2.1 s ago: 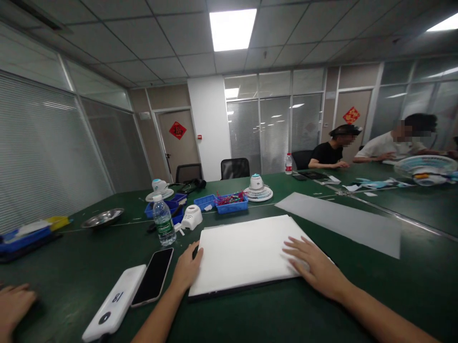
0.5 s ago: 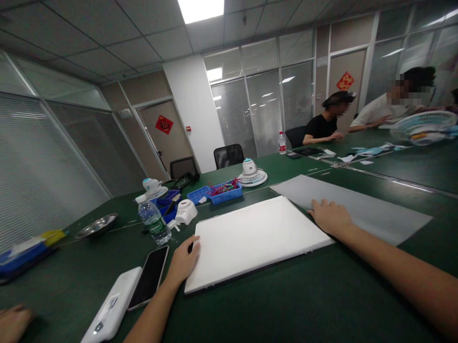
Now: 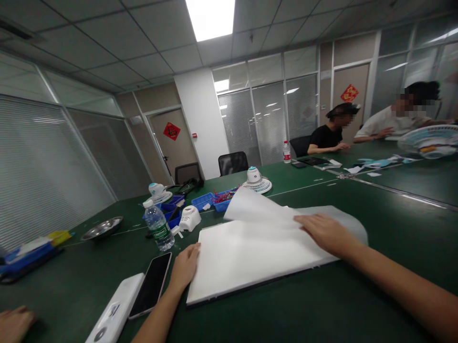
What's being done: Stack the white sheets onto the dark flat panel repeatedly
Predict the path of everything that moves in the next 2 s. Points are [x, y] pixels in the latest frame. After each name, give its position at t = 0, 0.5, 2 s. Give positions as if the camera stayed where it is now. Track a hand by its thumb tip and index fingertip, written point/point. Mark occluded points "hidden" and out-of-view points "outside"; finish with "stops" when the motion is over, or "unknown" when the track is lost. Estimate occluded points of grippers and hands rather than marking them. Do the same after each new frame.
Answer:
opaque white sheet: [252, 252] [252, 252] [253, 238]
translucent white sheet: [293, 217] [257, 245] [257, 238]
left hand: [197, 247]/[201, 245] [201, 256]/[200, 241] [203, 253]/[203, 242]
right hand: [303, 228]/[293, 221] [284, 283]/[269, 265] [294, 265]/[285, 263]

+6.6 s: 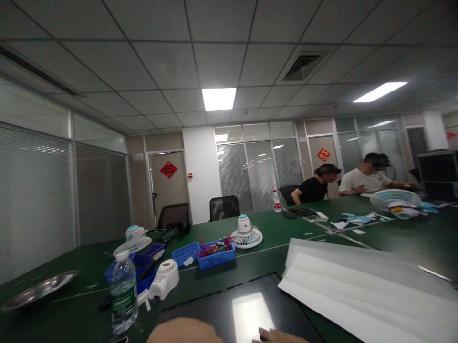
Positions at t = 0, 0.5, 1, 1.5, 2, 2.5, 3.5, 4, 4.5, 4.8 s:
translucent white sheet: hidden hidden hidden [366, 295] [275, 329] [255, 339] outside hidden hidden hidden
translucent white sheet: hidden hidden hidden hidden [326, 293] [326, 293] [341, 285] [256, 323] outside outside

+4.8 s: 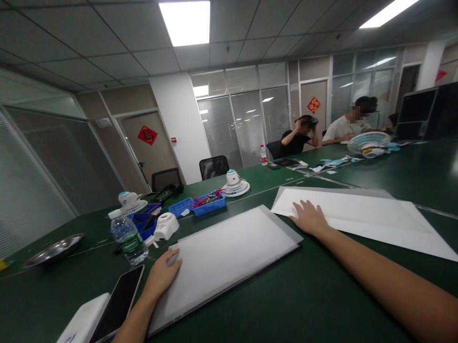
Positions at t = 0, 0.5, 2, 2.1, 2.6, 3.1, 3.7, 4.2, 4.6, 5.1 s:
opaque white sheet: [351, 213] [351, 213] [351, 213] [351, 213] [351, 213] [282, 219] [238, 241] [216, 252] [216, 254] [212, 256]
translucent white sheet: [340, 203] [337, 207] [220, 253] [220, 252] [208, 263] [208, 263] [208, 263] hidden hidden hidden
left hand: [177, 258]/[176, 250] [174, 264]/[179, 251] [178, 258]/[174, 248] [177, 258]/[175, 249] [173, 262]/[176, 249] [176, 257]/[175, 251] [178, 255]/[177, 251] [176, 258]/[174, 250] [170, 266]/[175, 251] [181, 260]/[175, 252]
right hand: [289, 214]/[292, 205] [296, 210]/[296, 211] [257, 278]/[243, 267] [259, 275]/[245, 267] [289, 217]/[294, 214] [263, 240]/[262, 240] [264, 235]/[264, 229] [257, 276]/[246, 256] [260, 279]/[247, 259] [258, 279]/[251, 263]

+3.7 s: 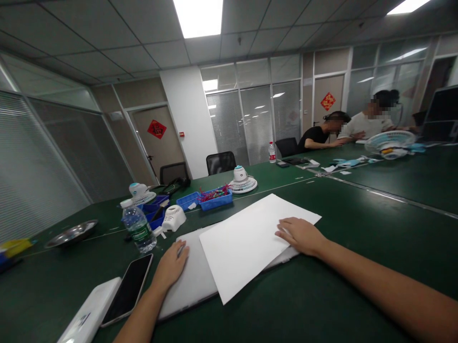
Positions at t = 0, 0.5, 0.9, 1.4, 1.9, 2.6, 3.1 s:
dark flat panel: hidden hidden hidden hidden hidden [236, 253] [241, 243]
opaque white sheet: [252, 238] [231, 249] [231, 251] [229, 252] [220, 246] [233, 229] [236, 230]
left hand: [187, 248]/[185, 243] [184, 250]/[183, 242] [179, 257]/[183, 243] [190, 252]/[183, 244] [162, 242]/[171, 238] [186, 263]/[191, 245] [187, 261]/[194, 246]
right hand: [276, 234]/[275, 227] [269, 276]/[256, 254] [271, 279]/[257, 257] [269, 279]/[262, 262] [269, 274]/[267, 276] [283, 237]/[278, 238] [285, 231]/[273, 224]

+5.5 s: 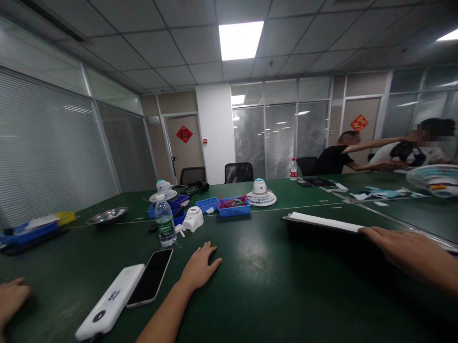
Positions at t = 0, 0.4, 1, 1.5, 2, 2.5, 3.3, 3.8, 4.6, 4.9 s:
dark flat panel: [347, 246] [334, 227] [276, 279] [250, 262] [253, 260] [253, 260] [253, 260] [253, 260] hidden hidden
opaque white sheet: [329, 222] [335, 226] [345, 233] [345, 233] [345, 233] [311, 242] [266, 253] [256, 259] stops
translucent white sheet: hidden hidden hidden hidden hidden hidden [377, 237] [377, 237] [262, 258] [256, 259]
left hand: [220, 260]/[216, 249] [212, 257]/[210, 249] [182, 237]/[187, 253] [211, 254]/[212, 246] [214, 255]/[213, 246] [212, 255]/[211, 247] [215, 258]/[213, 243] [213, 255]/[211, 251] [213, 253]/[209, 245] [214, 254]/[212, 248]
right hand: [382, 232]/[371, 228] [371, 217]/[368, 204] [289, 309]/[279, 305] [276, 269]/[268, 259] [330, 236]/[334, 234] unknown

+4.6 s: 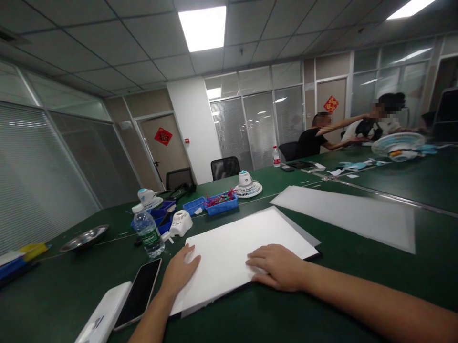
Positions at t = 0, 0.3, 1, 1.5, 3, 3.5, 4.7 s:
opaque white sheet: [240, 251] [240, 251] [240, 251] [240, 251] [240, 251] [240, 251] [246, 231]
translucent white sheet: hidden hidden [348, 212] [348, 212] [249, 248] [248, 248] [249, 232]
translucent white sheet: [343, 211] [343, 211] [328, 209] [254, 243] hidden hidden hidden
left hand: [197, 255]/[193, 248] [197, 256]/[197, 250] [191, 255]/[193, 249] [196, 252]/[193, 248] [197, 255]/[194, 245] [196, 254]/[196, 247] [200, 262]/[202, 243]
right hand: [256, 275]/[249, 262] [293, 218]/[291, 206] [294, 215]/[293, 216] [261, 275]/[251, 269] [254, 280]/[254, 278] [258, 288]/[244, 266] [283, 251]/[268, 246]

